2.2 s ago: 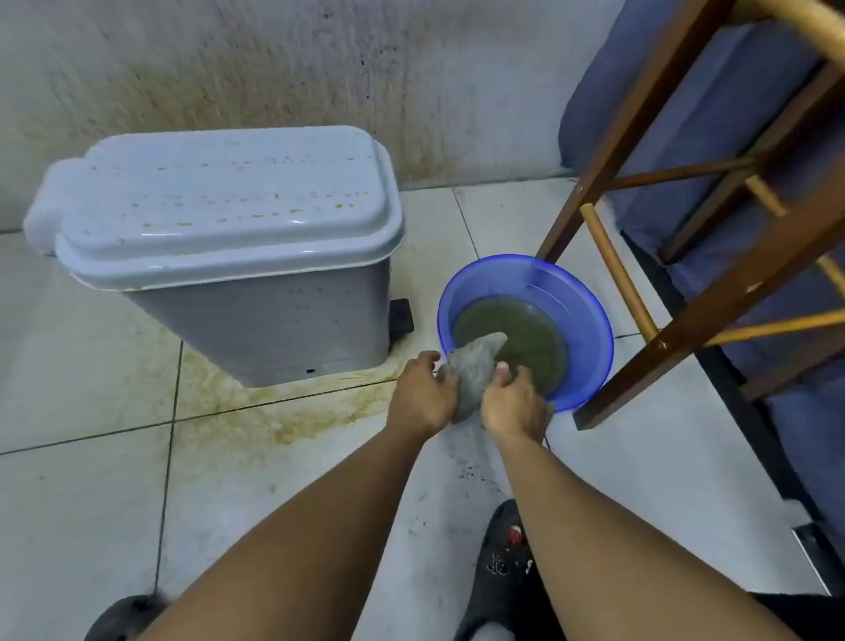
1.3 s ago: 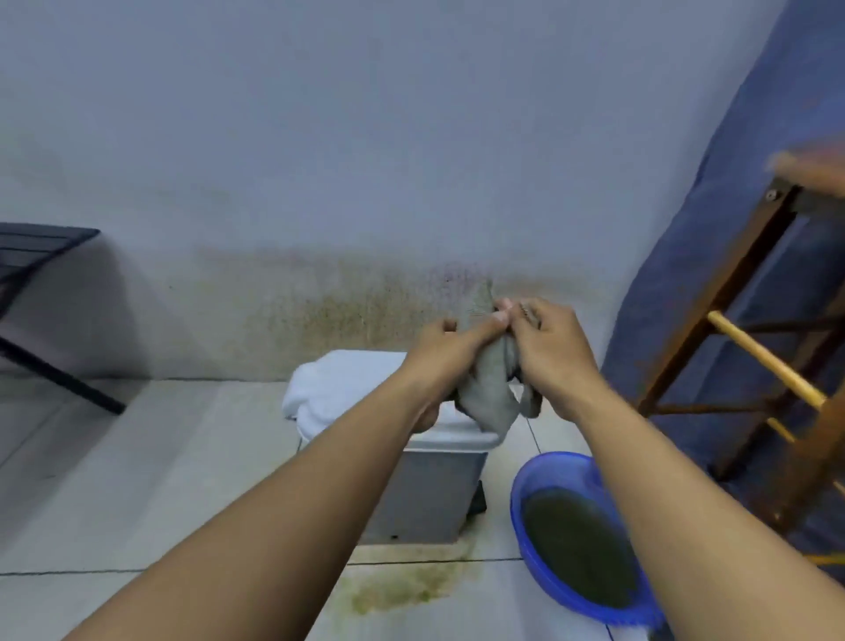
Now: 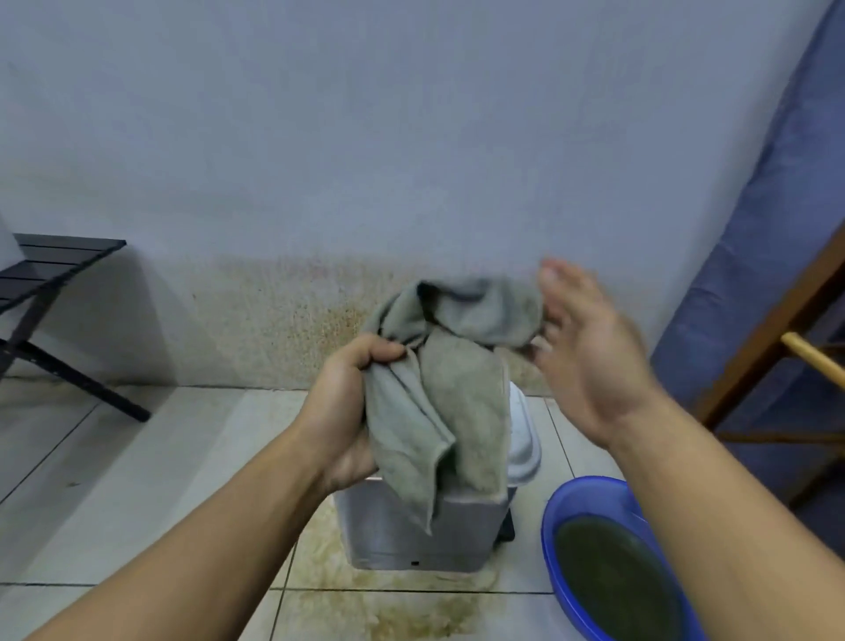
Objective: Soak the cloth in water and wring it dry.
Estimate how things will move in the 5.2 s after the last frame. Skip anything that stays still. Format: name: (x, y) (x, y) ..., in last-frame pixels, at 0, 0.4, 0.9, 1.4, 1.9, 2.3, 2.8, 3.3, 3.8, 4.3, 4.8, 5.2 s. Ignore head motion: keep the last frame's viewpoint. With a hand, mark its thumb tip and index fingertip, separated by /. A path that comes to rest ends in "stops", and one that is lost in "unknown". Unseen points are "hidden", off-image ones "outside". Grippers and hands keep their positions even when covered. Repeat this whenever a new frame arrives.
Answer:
gray-green cloth: (442, 383) (418, 412) (442, 373) (468, 381) (421, 394) (382, 430) (423, 410) (428, 402) (435, 433) (412, 395) (437, 432) (439, 439)
left hand: (409, 356)/(447, 348) (389, 353)/(407, 362) (317, 276)/(369, 277) (339, 325)/(352, 316) (319, 286)/(317, 274) (320, 269)/(319, 248) (305, 367)/(312, 372) (307, 340)/(322, 324) (356, 327)/(349, 343) (418, 331)/(426, 309) (388, 392)/(379, 328) (418, 414)/(403, 400)
right hand: (542, 264)/(530, 260) (489, 345)/(476, 353) (572, 281)/(533, 285) (589, 319)/(579, 315) (558, 378)/(556, 358) (489, 482)/(473, 490) (555, 348)/(546, 330) (563, 349)/(555, 336) (520, 351)/(519, 357) (482, 340)/(479, 338) (470, 392)/(458, 386) (458, 446)/(465, 433)

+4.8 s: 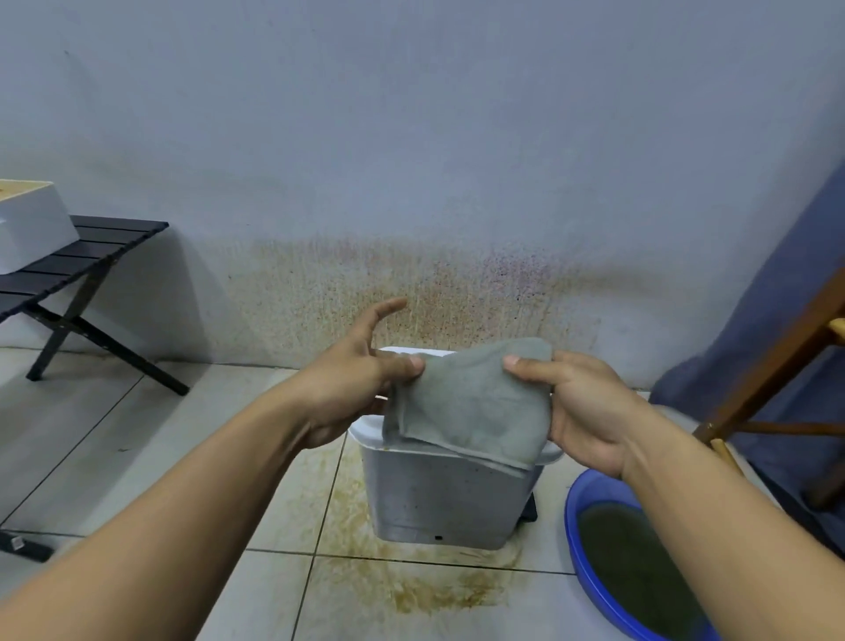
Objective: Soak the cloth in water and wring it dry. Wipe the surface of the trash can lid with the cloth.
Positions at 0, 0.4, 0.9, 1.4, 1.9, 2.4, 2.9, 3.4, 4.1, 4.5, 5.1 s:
gray-green cloth: (471, 404) (473, 411) (515, 407) (524, 387) (519, 370) (514, 371) (514, 368) (485, 355) (534, 380) (528, 367) (544, 378)
gray pedal trash can with white lid: (449, 449) (449, 449) (449, 449) (449, 449) (449, 449) (449, 449) (449, 449) (433, 433) (448, 449) (448, 444) (452, 440)
left hand: (425, 364)/(416, 303) (453, 386)/(438, 372) (461, 367)/(451, 354) (347, 363)/(334, 352) (356, 365)/(353, 361) (356, 370)/(356, 365) (356, 367)/(354, 360) (356, 371)/(341, 358) (351, 373)/(360, 375) (354, 373)/(364, 370) (348, 370)/(362, 372)
right hand: (504, 366)/(492, 361) (492, 418)/(498, 406) (540, 404)/(527, 387) (502, 399)/(527, 369) (506, 382)/(522, 355) (505, 384)/(519, 357) (504, 381)/(517, 355) (472, 371)/(480, 343) (529, 393)/(538, 363) (513, 380)/(520, 352) (543, 363)/(543, 361)

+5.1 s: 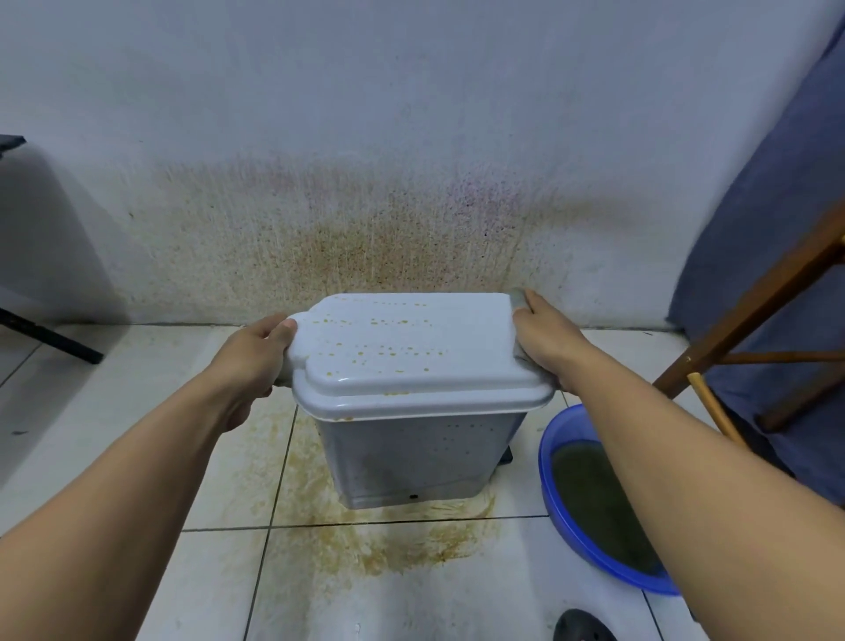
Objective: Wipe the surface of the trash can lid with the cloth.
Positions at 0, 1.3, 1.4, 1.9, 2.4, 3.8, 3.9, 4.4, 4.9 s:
gray-green cloth: (522, 317) (523, 317) (518, 317) (508, 311) (484, 309) (536, 336) (516, 325) (430, 312) (346, 345)
gray pedal trash can with white lid: (419, 397) (418, 413) stops
left hand: (285, 320)/(305, 322) (292, 323)/(308, 320) (293, 324)/(309, 322) (292, 325)/(311, 327) (293, 326)/(314, 326) (291, 326)/(309, 318) (292, 325)/(307, 315) (293, 325)/(288, 327) (294, 325)/(285, 318)
right hand: (522, 299)/(520, 299) (516, 328)/(523, 300) (509, 328)/(516, 299) (495, 327)/(494, 297) (477, 325)/(477, 292) (534, 326)/(499, 292) (516, 330)/(500, 293) (442, 325)/(431, 291) (388, 370)/(335, 337)

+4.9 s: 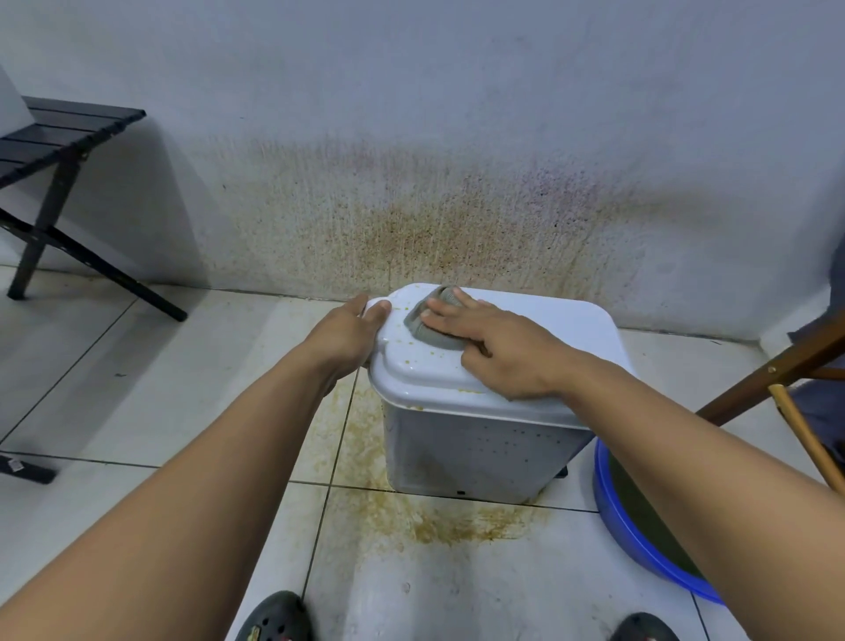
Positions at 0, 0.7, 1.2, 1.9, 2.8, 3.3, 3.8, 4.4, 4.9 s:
gray-green cloth: (433, 320) (531, 312) (415, 287) (416, 346) (482, 294) (480, 296) (571, 302) (432, 276) (352, 303)
left hand: (382, 297)/(368, 291) (379, 295)/(365, 302) (367, 302)/(374, 317) (367, 299)/(372, 316) (370, 296)/(381, 299) (370, 295)/(375, 298) (368, 297)/(376, 297) (355, 341)/(365, 336) (334, 347)/(359, 337)
right hand: (471, 347)/(423, 311) (550, 327)/(535, 293) (434, 295)/(416, 267) (457, 366)/(402, 353) (483, 312)/(480, 279) (488, 327)/(466, 280) (576, 317)/(578, 286) (418, 292)/(416, 270) (352, 319)/(340, 321)

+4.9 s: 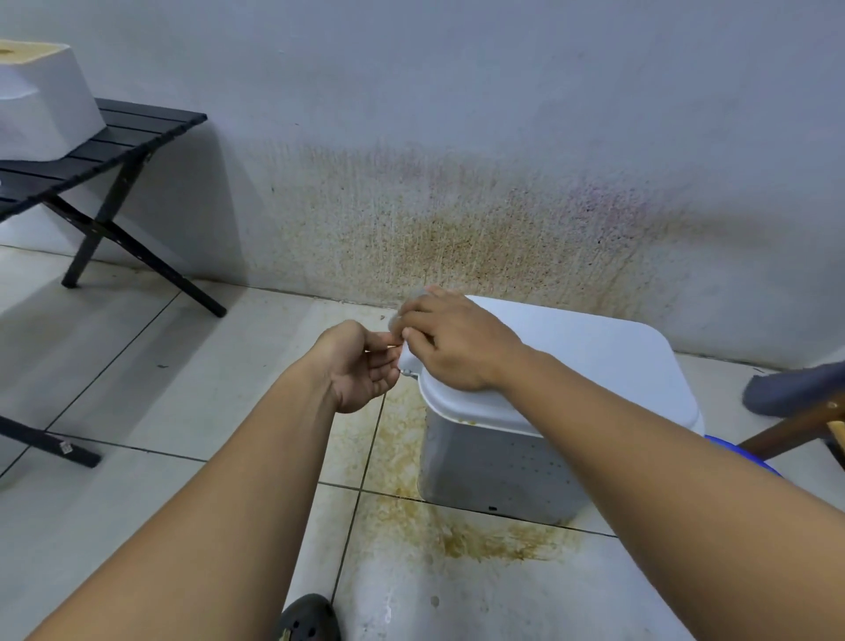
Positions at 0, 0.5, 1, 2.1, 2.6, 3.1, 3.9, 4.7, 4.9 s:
gray-green cloth: (407, 312) (436, 359) (517, 317) (686, 373) (708, 426) (687, 450) (437, 407) (587, 434) (627, 441)
left hand: (383, 355)/(408, 346) (391, 326)/(407, 337) (473, 280)/(471, 259) (548, 338)/(500, 290) (541, 335)/(501, 288) (520, 326)/(497, 290) stops
right hand: (407, 328)/(392, 329) (460, 375)/(430, 383) (532, 327)/(527, 287) (698, 368)/(676, 354) (755, 472)/(712, 399) (696, 465)/(706, 431) (451, 450)/(450, 406) (613, 462)/(589, 425) (660, 468)/(631, 425)

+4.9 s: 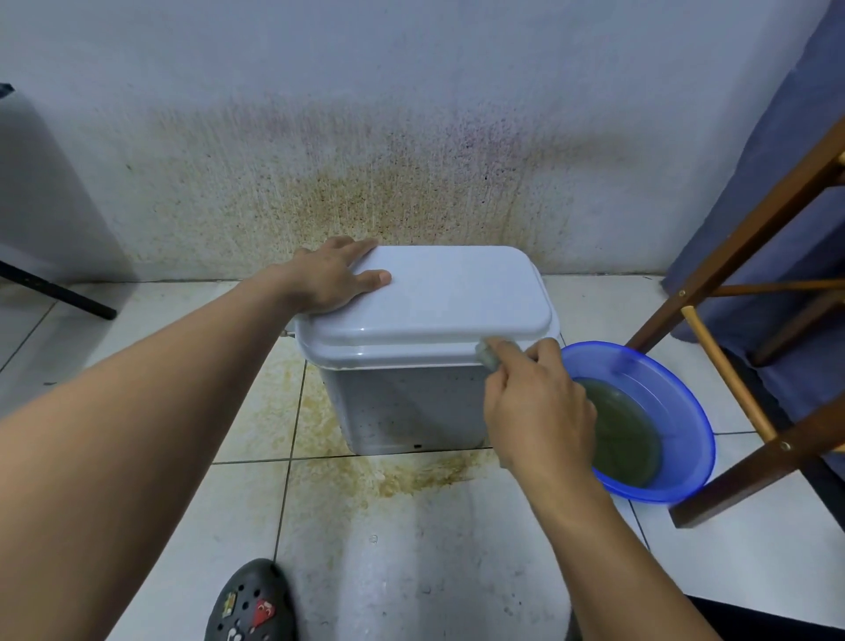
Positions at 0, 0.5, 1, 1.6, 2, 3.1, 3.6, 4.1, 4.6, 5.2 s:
gray-green cloth: (490, 354) (578, 322) (544, 383) (361, 379) (276, 374) (461, 357) (535, 367) (474, 325) (484, 351) (473, 417)
gray pedal trash can with white lid: (422, 350) (423, 350) (424, 350) (427, 349) (426, 349) (424, 349) (424, 349) (407, 326) (413, 335) (409, 335)
left hand: (387, 271)/(372, 239) (387, 269)/(373, 238) (387, 271)/(369, 239) (392, 273)/(371, 239) (390, 273)/(371, 236) (387, 272)/(371, 239) (388, 271)/(370, 238) (380, 285)/(358, 255) (396, 278)/(366, 271) (393, 279)/(367, 255)
right hand: (517, 371)/(493, 339) (596, 315)/(583, 301) (550, 380)/(548, 357) (364, 391)/(363, 368) (282, 386)/(272, 369) (476, 365)/(462, 340) (547, 357)/(548, 333) (483, 314)/(472, 286) (492, 364)/(486, 325) (474, 388)/(447, 362)

